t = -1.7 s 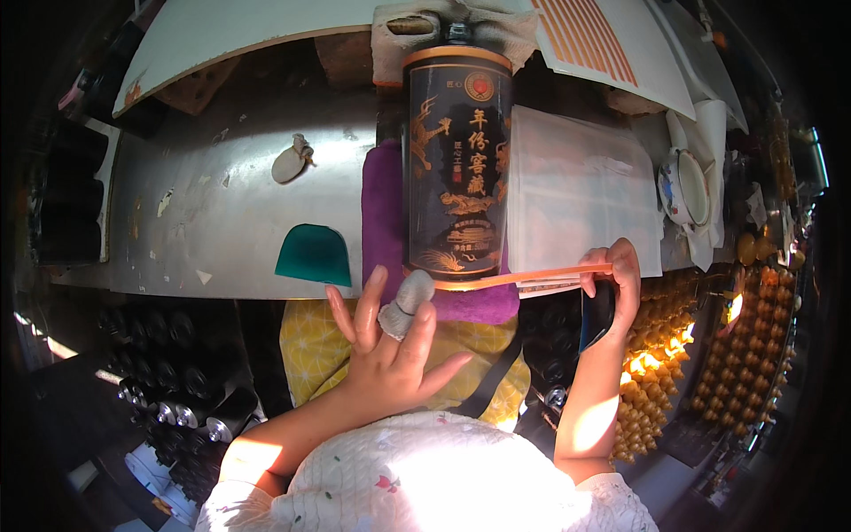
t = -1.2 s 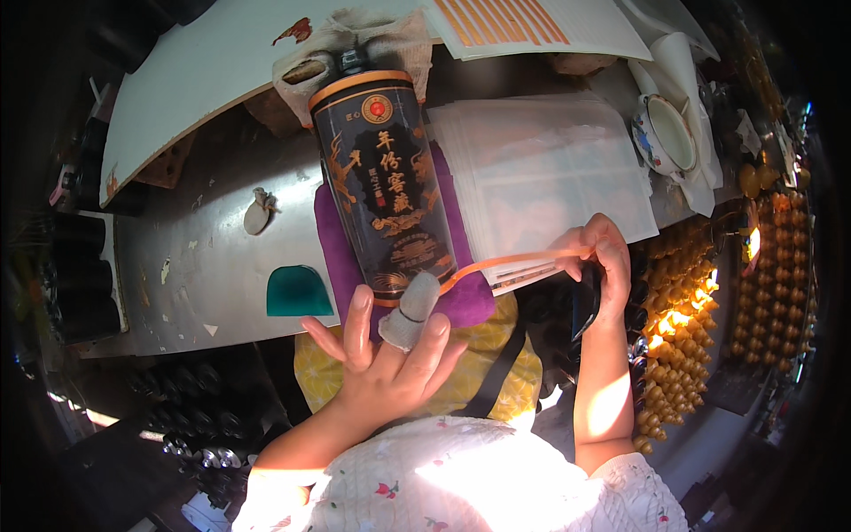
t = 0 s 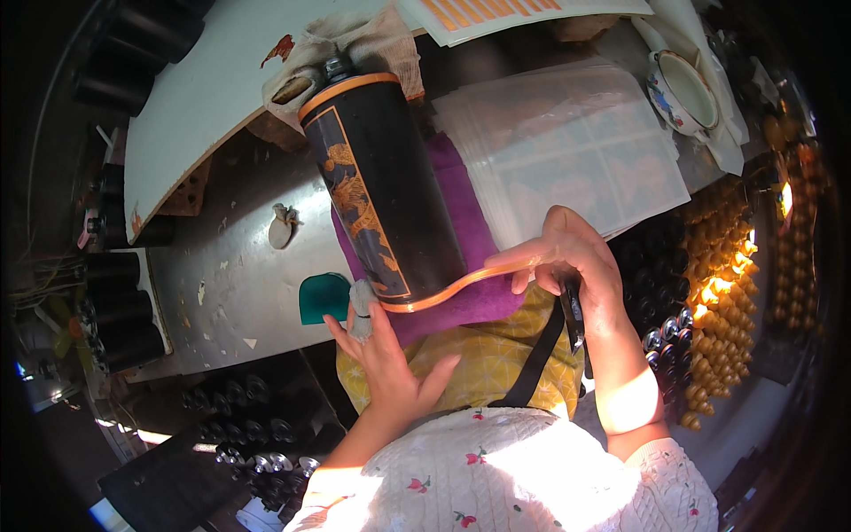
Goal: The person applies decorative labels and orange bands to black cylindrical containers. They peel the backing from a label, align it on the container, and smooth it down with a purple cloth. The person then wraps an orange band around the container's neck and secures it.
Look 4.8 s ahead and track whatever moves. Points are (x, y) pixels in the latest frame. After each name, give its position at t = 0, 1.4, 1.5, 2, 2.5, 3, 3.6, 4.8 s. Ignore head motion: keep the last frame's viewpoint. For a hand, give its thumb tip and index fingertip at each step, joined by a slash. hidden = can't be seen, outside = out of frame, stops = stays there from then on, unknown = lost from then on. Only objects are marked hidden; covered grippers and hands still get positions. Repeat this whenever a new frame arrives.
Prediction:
orange band strip: (452, 289) (462, 285) (462, 282) (454, 277) (426, 296) (415, 303) (418, 316) (444, 287)
dark blue squeegee card: (572, 313) (588, 320) (586, 318) (555, 324) (529, 342) (496, 349) (526, 334) (514, 345)
left hand: (452, 355)/(364, 298) (463, 349)/(386, 296) (465, 346)/(404, 296) (432, 278)/(394, 208) (404, 312)/(328, 240) (441, 355)/(355, 298) (459, 351)/(360, 296) (467, 345)/(395, 289)
right hand: (567, 226)/(517, 263) (581, 237)/(585, 256) (577, 236)/(582, 254) (525, 251)/(535, 258) (491, 269)/(497, 271) (462, 281)/(490, 257) (471, 316)/(511, 301) (502, 258)/(519, 245)

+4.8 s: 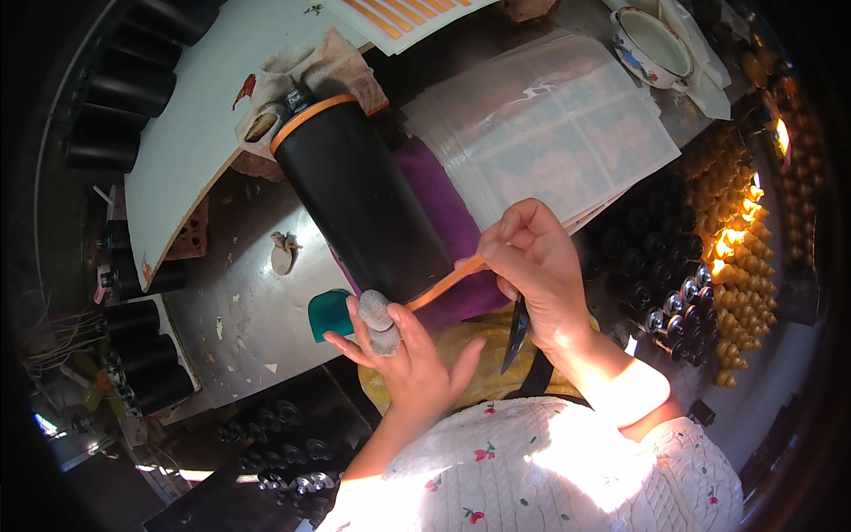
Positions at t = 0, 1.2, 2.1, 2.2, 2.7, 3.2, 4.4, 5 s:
orange band strip: (440, 286) (426, 294) (419, 295) (423, 294) (413, 303) (409, 305) (401, 311) (400, 306)
dark blue squeegee card: (516, 332) (513, 338) hidden hidden hidden hidden (460, 278) (458, 273)
left hand: (477, 340)/(393, 295) (476, 329)/(457, 304) (408, 309)/(318, 258) (409, 310)/(317, 258) (399, 303)/(315, 259) (412, 301)/(316, 258) (415, 292)/(304, 242) (415, 293)/(311, 241)
right hand: (489, 248)/(504, 232) (481, 259)/(496, 243) (440, 325)/(415, 304) (445, 322)/(420, 303) (433, 334)/(399, 320) (455, 326)/(432, 298) (456, 286)/(468, 245) (452, 281)/(466, 243)

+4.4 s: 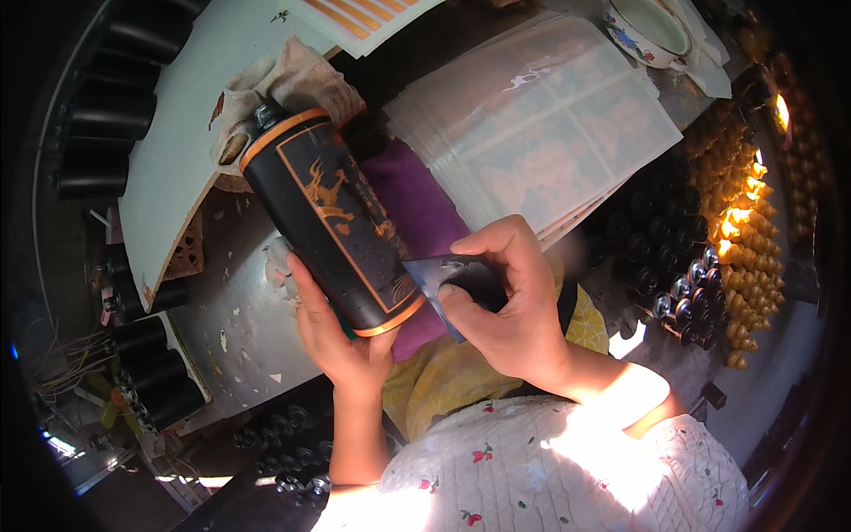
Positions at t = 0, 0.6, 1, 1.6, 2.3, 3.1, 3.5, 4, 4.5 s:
black cylindrical bottle: (331, 221) (328, 215) (328, 219) (336, 221) (493, 310) hidden hidden hidden hidden
dark blue squeegee card: (452, 286) (450, 280) (453, 279) (463, 275) (620, 371) hidden hidden hidden hidden
black cylindrical bottle: (166, 295) (166, 295) (166, 295) (166, 295) hidden hidden (160, 299) (145, 397) (345, 219)
left hand: (409, 300)/(292, 257) (410, 300)/(297, 258) (389, 312)/(290, 267) (374, 338)/(272, 252) (475, 356)/(317, 263) (374, 267)/(269, 213) (139, 291)/(127, 329) (136, 388)/(122, 405) (269, 159)/(328, 143)
right hand: (448, 293)/(458, 251) (444, 289)/(456, 248) (447, 289)/(456, 248) (465, 277)/(473, 237) (587, 344)/(596, 267) (616, 278)/(628, 276) (621, 256)/(632, 254) (639, 274)/(647, 251) (560, 209)/(545, 190)

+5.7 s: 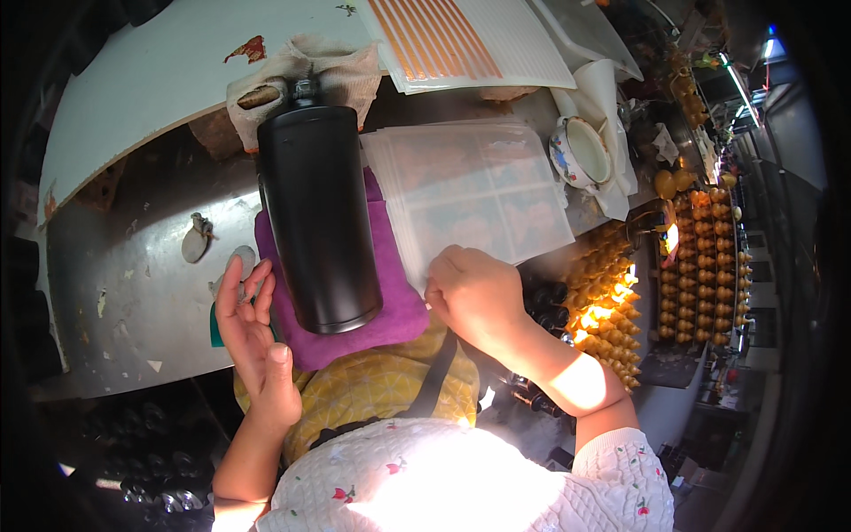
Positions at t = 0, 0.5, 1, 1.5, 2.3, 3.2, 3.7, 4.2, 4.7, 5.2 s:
dark blue squeegee card: hidden hidden (681, 192) (527, 278) (590, 181) (577, 249) (569, 280) (547, 340) (437, 287) (401, 229)
black cylindrical bottle: (319, 217) (319, 217) (294, 224) (276, 147) (321, 215) (327, 212) stops
translucent cover sheet: (468, 197) (545, 164) (651, 129) (598, 93) stops
decorative label with gold lettering: hidden (510, 227) (510, 227) (511, 232) (568, 151) (534, 215) (470, 274) (417, 332) (337, 260) (327, 224)
left hand: (278, 351)/(231, 262) (247, 340)/(200, 261) (313, 326)/(255, 256) (318, 327)/(234, 256) (353, 320)/(313, 253) (342, 302)/(292, 214) (336, 302)/(280, 209) (344, 352)/(332, 331) (256, 227)/(244, 216) (250, 156)/(256, 162)
right hand: (444, 283)/(451, 279) (571, 212)/(592, 192) (678, 157)/(677, 162) (548, 241)/(564, 248) (604, 151)/(609, 150) (588, 200)/(599, 194) (516, 261)/(525, 255) (457, 315)/(469, 314) (387, 188)/(390, 182) (365, 138)/(367, 140)

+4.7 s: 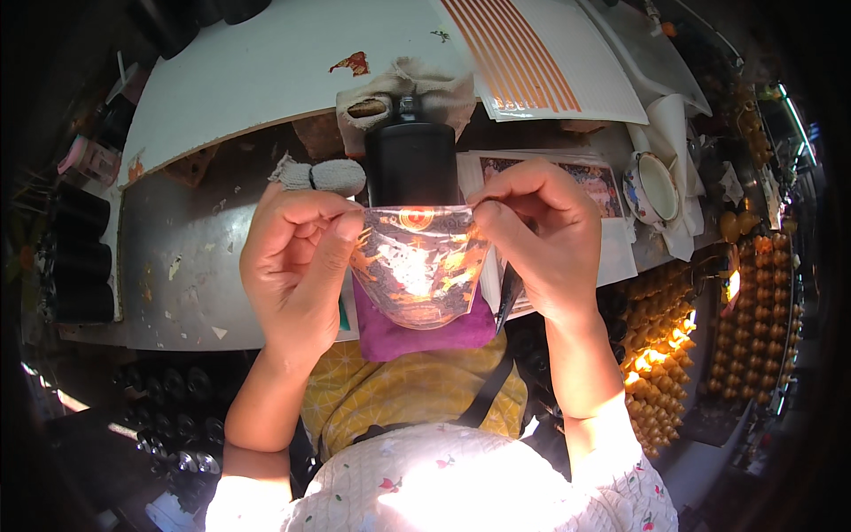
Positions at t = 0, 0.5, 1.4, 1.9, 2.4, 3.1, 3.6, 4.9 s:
dark blue squeegee card: (508, 293) (482, 239) (508, 335) (488, 263) (485, 236) (505, 282) (503, 313) (478, 299)
black cylindrical bottle: (411, 173) (411, 173) (411, 173) (411, 173) (411, 173) (423, 214) stops
decorative label with gold lettering: (416, 263) (411, 225) (441, 302) (426, 244) (420, 227) stops
left hand: (357, 219)/(347, 208) (353, 158)/(357, 164) (368, 309)/(353, 300) (359, 188)/(359, 196) (355, 166)/(356, 175) (385, 227)/(355, 169) (408, 276)/(374, 193) (416, 273)/(346, 179)
right hand: (475, 201)/(478, 196) (457, 156)/(458, 158) (490, 294)/(513, 278) (468, 183)/(473, 186) (465, 153)/(464, 162) (467, 210)/(468, 172) (460, 264)/(470, 185) (455, 236)/(460, 177)

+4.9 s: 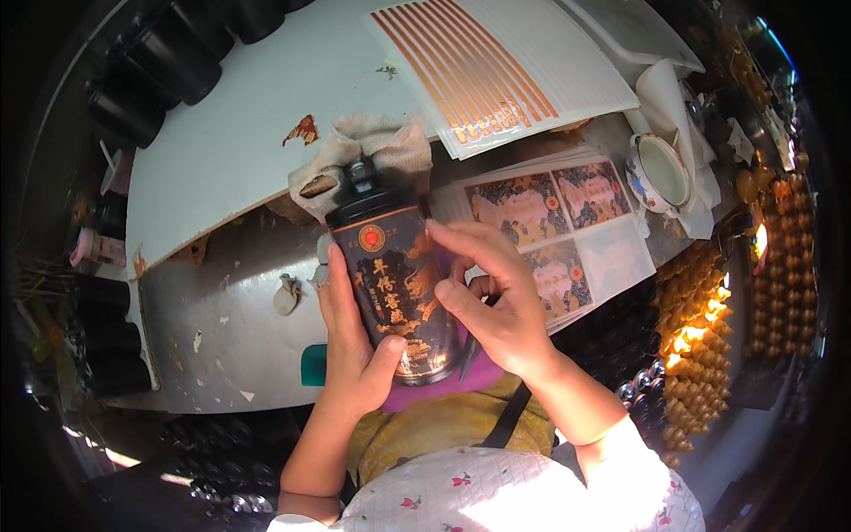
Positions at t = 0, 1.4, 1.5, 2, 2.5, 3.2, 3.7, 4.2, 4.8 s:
dark blue squeegee card: (469, 352) (475, 359) (475, 361) (477, 324) (492, 320) (509, 347) (490, 344) (487, 303) (484, 303)
decorative label with gold lettering: (395, 290) (413, 285) (413, 284) (420, 281) (416, 283) (404, 284) (404, 286) (412, 283) (420, 285)
left hand: (405, 335)/(325, 248) (434, 331)/(344, 245) (434, 334)/(346, 249) (446, 358)/(357, 265) (450, 384)/(341, 285) (420, 378)/(342, 279) (409, 360)/(345, 271) (410, 344)/(349, 248) (425, 322)/(345, 227)
right hand: (438, 291)/(433, 229) (427, 338)/(448, 199) (428, 341)/(447, 201) (441, 359)/(450, 207) (462, 353)/(448, 212) (462, 338)/(446, 216) (438, 321)/(441, 196) (457, 343)/(435, 198) (455, 339)/(440, 192)

